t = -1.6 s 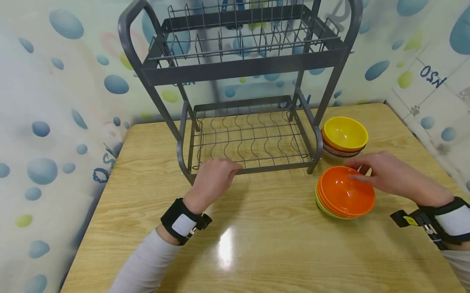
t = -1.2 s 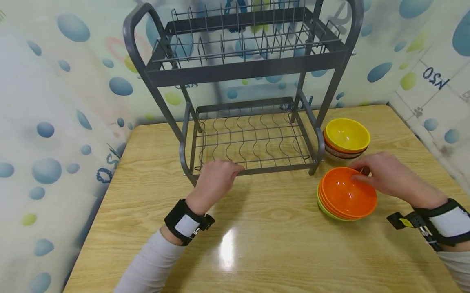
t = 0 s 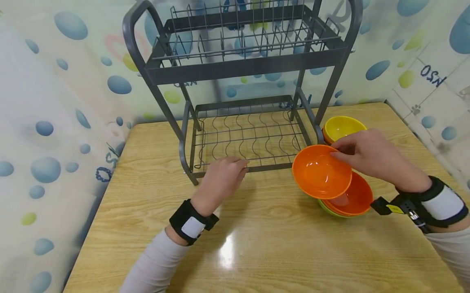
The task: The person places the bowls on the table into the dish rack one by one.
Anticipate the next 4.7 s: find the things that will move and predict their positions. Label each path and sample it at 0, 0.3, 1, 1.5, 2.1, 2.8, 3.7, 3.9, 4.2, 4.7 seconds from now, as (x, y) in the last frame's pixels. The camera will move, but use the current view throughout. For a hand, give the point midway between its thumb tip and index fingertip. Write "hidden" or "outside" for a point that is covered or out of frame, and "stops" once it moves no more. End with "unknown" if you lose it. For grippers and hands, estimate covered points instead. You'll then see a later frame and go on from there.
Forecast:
orange plastic bowl: (322, 172) (294, 178) (282, 178) (261, 139) (248, 94) (270, 93) (286, 95) (288, 94) (285, 93) (281, 95)
left hand: (244, 167) (264, 161) (264, 161) (246, 120) (228, 71) (259, 80) (274, 90) (276, 92) (278, 97) (280, 105)
right hand: (326, 155) (300, 160) (284, 159) (316, 138) (316, 143) stops

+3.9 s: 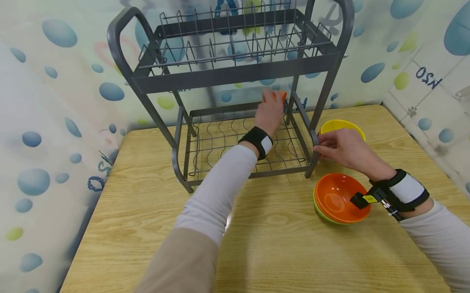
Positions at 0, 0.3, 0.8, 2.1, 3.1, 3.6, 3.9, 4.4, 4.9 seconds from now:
orange plastic bowl: (282, 98) (279, 97) (276, 99) (273, 112) stops
orange plastic bowl: (342, 197) (342, 197) (342, 197) (342, 197) (340, 198) (338, 198) (337, 197) (338, 193) (314, 185)
left hand: (270, 96) (272, 102) (274, 109) (269, 132) (236, 176) (233, 178) (233, 178) (234, 178) (249, 173)
right hand: (311, 149) (312, 149) (311, 148) (321, 166) (324, 180) (325, 179) (327, 178) (329, 172) (314, 163)

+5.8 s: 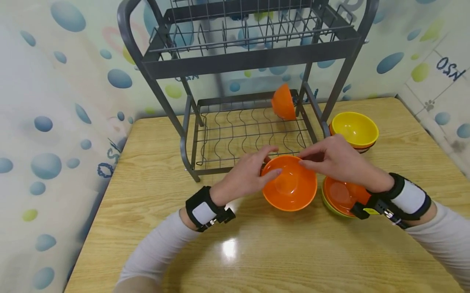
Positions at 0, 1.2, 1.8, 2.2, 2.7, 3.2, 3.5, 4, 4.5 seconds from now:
orange plastic bowl: (289, 183) (257, 146) (244, 100) (243, 92) (248, 95) (250, 100) (252, 100) (267, 93) (266, 93)
left hand: (277, 161) (243, 129) (226, 82) (227, 69) (235, 80) (240, 86) (242, 83) (257, 87) (256, 89)
right hand: (294, 162) (321, 141) stops

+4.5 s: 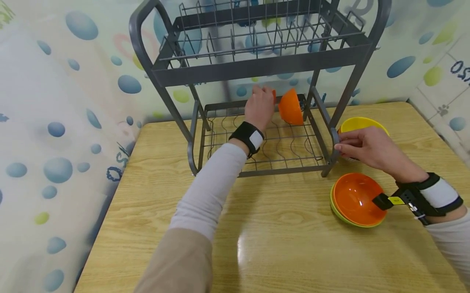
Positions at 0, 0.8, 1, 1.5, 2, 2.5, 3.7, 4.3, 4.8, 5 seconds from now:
orange plastic bowl: (273, 98) (271, 117) (270, 115) (268, 112) (266, 111) stops
left hand: (264, 94) (264, 106) (263, 105) (263, 106) (255, 109) (269, 150) (255, 175) (251, 171) stops

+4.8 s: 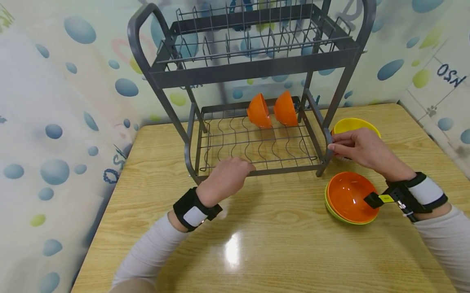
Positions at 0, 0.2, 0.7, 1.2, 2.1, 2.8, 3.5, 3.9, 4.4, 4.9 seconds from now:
orange plastic bowl: (352, 197) (352, 197) (352, 197) (354, 198) (353, 197) (336, 191) (299, 204) (289, 205) (278, 187) (253, 141)
left hand: (246, 171) (246, 172) (246, 171) (246, 171) (246, 170) (262, 171) (283, 193) (272, 195) (264, 170) (241, 127)
right hand: (325, 147) (326, 147) (341, 172) (342, 179) (341, 178) (331, 172) (302, 184) (298, 186) (306, 166) (327, 147)

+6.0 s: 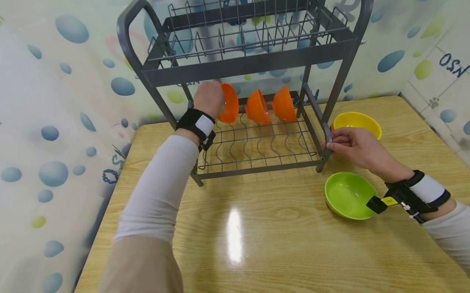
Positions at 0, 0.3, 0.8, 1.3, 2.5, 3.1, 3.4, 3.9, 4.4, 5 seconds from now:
orange plastic bowl: (228, 103) (229, 107) (233, 106) (239, 108) (236, 112) (234, 112) stops
left hand: (214, 95) (216, 99) (223, 98) (227, 101) (227, 107) (231, 102) (245, 138) (252, 173) (242, 170) (240, 170)
right hand: (325, 141) (325, 142) (324, 142) (325, 142) (324, 143) (325, 143) (324, 143) (325, 143) (325, 143) (330, 166)

